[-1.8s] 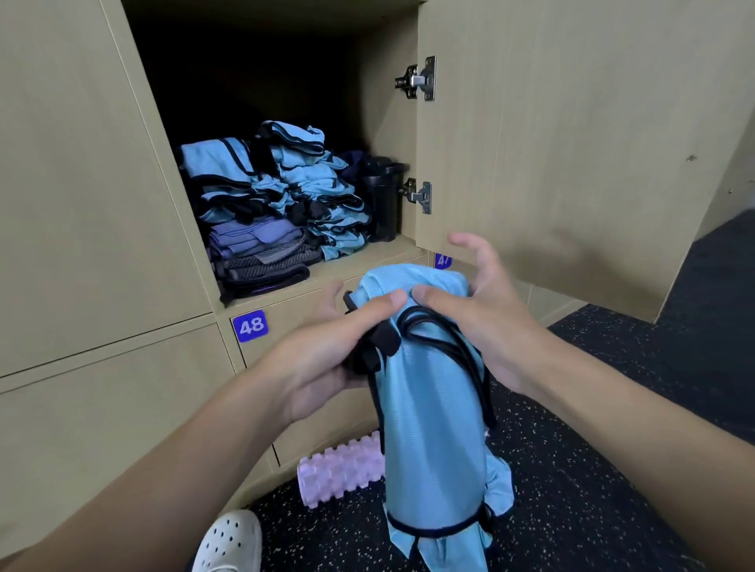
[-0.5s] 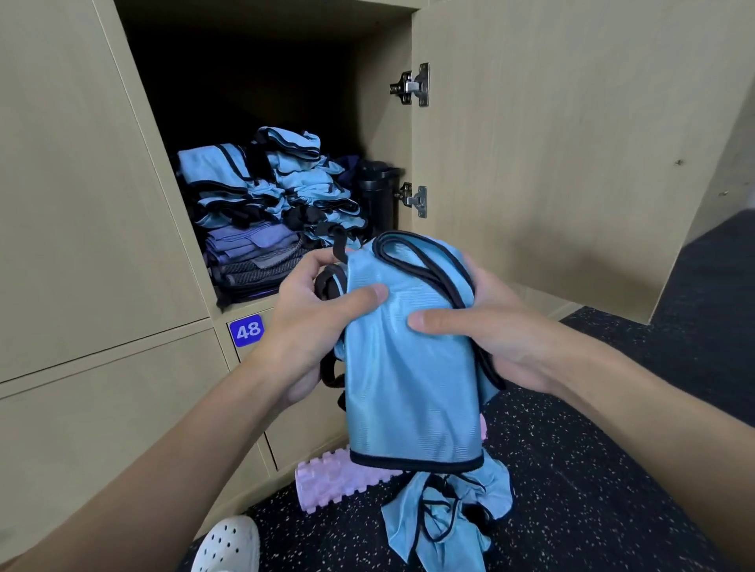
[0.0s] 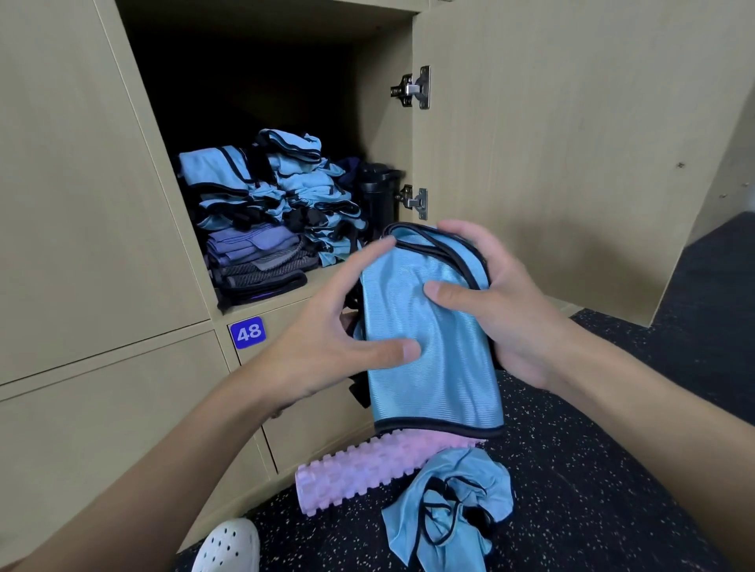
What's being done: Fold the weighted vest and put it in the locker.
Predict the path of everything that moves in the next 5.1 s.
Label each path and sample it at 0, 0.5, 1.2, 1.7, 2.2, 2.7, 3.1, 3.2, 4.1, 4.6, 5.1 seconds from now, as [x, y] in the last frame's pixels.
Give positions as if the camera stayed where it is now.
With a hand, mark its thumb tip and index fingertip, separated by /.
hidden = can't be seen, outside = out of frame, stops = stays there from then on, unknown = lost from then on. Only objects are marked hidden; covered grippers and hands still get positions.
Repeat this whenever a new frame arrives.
light blue vest with black trim: [429, 333] [419, 340] [374, 281] [324, 155] [283, 121] [283, 148] [281, 163] [283, 164] [287, 139] stops
left hand: [425, 347]/[397, 232] [395, 337]/[392, 297] [344, 293]/[327, 250] [304, 140]/[286, 132] [270, 99]/[267, 92] [277, 149]/[263, 130] [271, 164]/[260, 149] [270, 165]/[259, 148] [277, 136]/[258, 112] [284, 153]/[275, 133] [381, 327]/[386, 326]
right hand: [422, 286]/[431, 223] [411, 356]/[410, 234] [378, 271]/[371, 254] [331, 140]/[337, 132] [281, 93]/[286, 112] [287, 136]/[295, 151] [287, 160]/[292, 160] [287, 164]/[297, 165] [295, 144]/[314, 127] [321, 153]/[333, 141] [411, 325]/[410, 326]

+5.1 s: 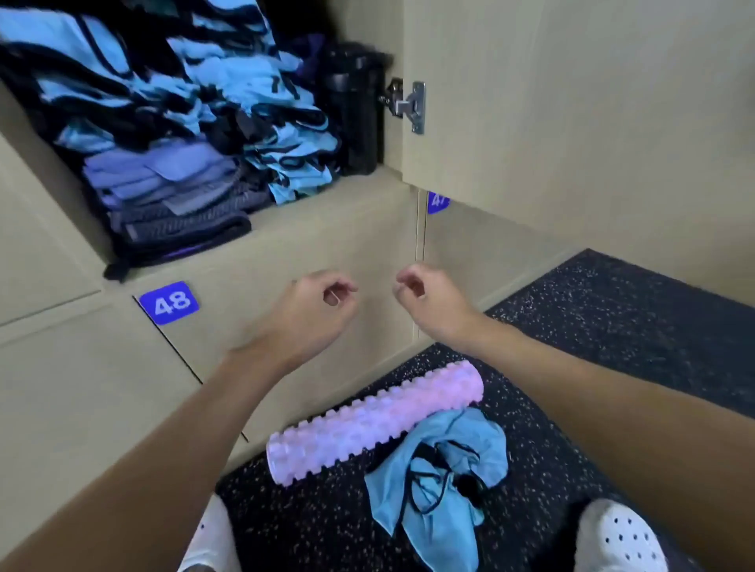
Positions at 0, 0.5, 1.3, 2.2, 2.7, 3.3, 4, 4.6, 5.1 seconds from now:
light blue vest with black trim: [440, 478] [445, 481] [453, 496] hidden hidden hidden hidden outside hidden
left hand: [355, 297]/[363, 295] [401, 506]/[392, 474] [398, 417]/[392, 426] [384, 287]/[378, 315] [401, 347]/[404, 342] [385, 242]/[399, 260] [384, 280]/[387, 299] [412, 294]/[359, 233] [405, 258]/[416, 277]
right hand: [398, 288]/[396, 288] [445, 501]/[446, 481] [390, 456]/[417, 404] [414, 215]/[421, 261] [466, 165]/[441, 208] [386, 320]/[385, 237] [469, 239]/[509, 161] [443, 259]/[443, 273] [478, 224]/[504, 202]

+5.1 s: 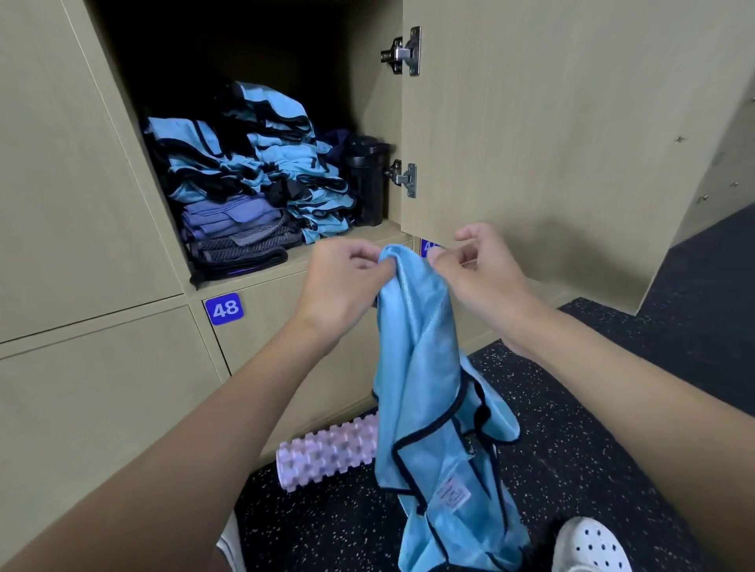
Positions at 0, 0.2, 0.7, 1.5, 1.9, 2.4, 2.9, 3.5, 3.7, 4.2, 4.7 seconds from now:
light blue vest with black trim: [434, 419] [420, 412] [388, 394] [411, 379] [418, 408] [425, 409] [417, 409] [422, 410] [420, 410] [418, 423] [423, 432]
left hand: [390, 264]/[395, 272] [382, 240]/[387, 246] [369, 260]/[367, 259] [377, 244]/[377, 238] [429, 313]/[417, 274] [385, 258]/[381, 249] [401, 289]/[403, 270] [389, 271]/[387, 297] [397, 263]/[395, 289] [423, 267]/[424, 282] [426, 288]/[424, 294]
right hand: [431, 245]/[448, 235] [384, 314]/[413, 273] [433, 258]/[416, 259] [427, 310]/[430, 285] [430, 265]/[435, 248] [424, 299]/[433, 249] [437, 267]/[435, 249] [448, 248]/[456, 264] [425, 280]/[423, 247] [417, 292]/[410, 256] [422, 282]/[419, 283]

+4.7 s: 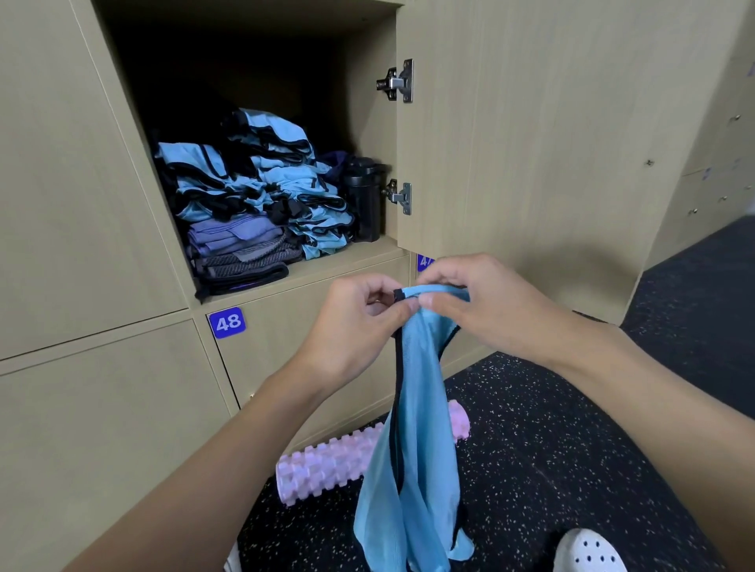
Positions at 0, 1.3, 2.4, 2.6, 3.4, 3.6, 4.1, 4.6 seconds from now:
light blue vest with black trim: [416, 436] [439, 424] [419, 437] [407, 435] [404, 427] [399, 427] [415, 431] [424, 421]
left hand: [418, 301]/[416, 306] [337, 345]/[348, 340] [383, 293]/[391, 303] [391, 298]/[394, 296] [368, 271]/[370, 278] [349, 280]/[361, 291] [433, 340]/[400, 287] [359, 289]/[394, 296]
right hand: [414, 295]/[412, 296] [520, 231]/[542, 255] [411, 318]/[409, 321] [397, 314]/[408, 330] [395, 315]/[408, 333] [404, 296]/[410, 311] [421, 269]/[428, 287] [433, 264]/[436, 282]

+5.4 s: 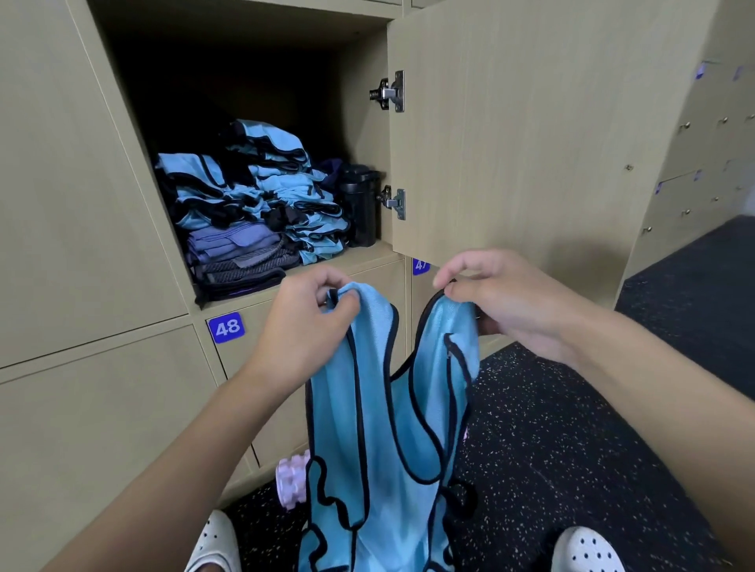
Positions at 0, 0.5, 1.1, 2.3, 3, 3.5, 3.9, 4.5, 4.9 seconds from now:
light blue vest with black trim: [383, 436] [375, 438] [392, 417] [391, 403] [428, 398] [421, 391] [397, 412] [411, 394] [405, 400]
left hand: [354, 289]/[357, 300] [354, 275]/[349, 286] [349, 281]/[352, 269] [367, 274]/[360, 254] [401, 294]/[384, 253] [394, 301]/[385, 276] [377, 294]/[325, 236] [388, 309]/[313, 239] [387, 309]/[314, 264]
right hand: [450, 294]/[433, 292] [392, 322]/[393, 333] [420, 265]/[420, 264] [424, 272]/[426, 243] [424, 245]/[434, 248] [421, 273]/[434, 227] [429, 309]/[438, 225] [422, 290]/[460, 217] [414, 300]/[446, 212]

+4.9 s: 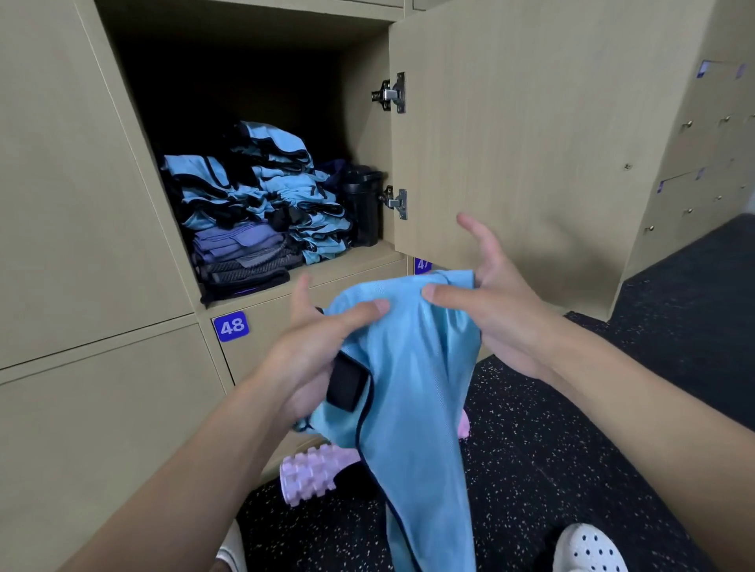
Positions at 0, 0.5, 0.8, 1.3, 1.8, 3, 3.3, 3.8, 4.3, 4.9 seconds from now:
light blue vest with black trim: [407, 395] [408, 410] [381, 411] [387, 392] [392, 387] [402, 407] [389, 370] [395, 377] [389, 358] [404, 357]
left hand: [390, 306]/[317, 262] [398, 326]/[320, 253] [383, 305]/[300, 248] [367, 301]/[349, 262] [358, 318]/[353, 317] [400, 293]/[375, 303] [358, 293]/[344, 276] [378, 307]/[333, 261] [355, 282]/[363, 301] [362, 310]/[365, 284]
right hand: [416, 297]/[447, 211] [414, 298]/[445, 211] [397, 325]/[422, 226] [415, 328]/[405, 289] [423, 318]/[430, 320] [384, 351]/[366, 339] [405, 316]/[396, 281] [378, 323]/[402, 257] [388, 337]/[391, 317] [388, 344]/[401, 224]

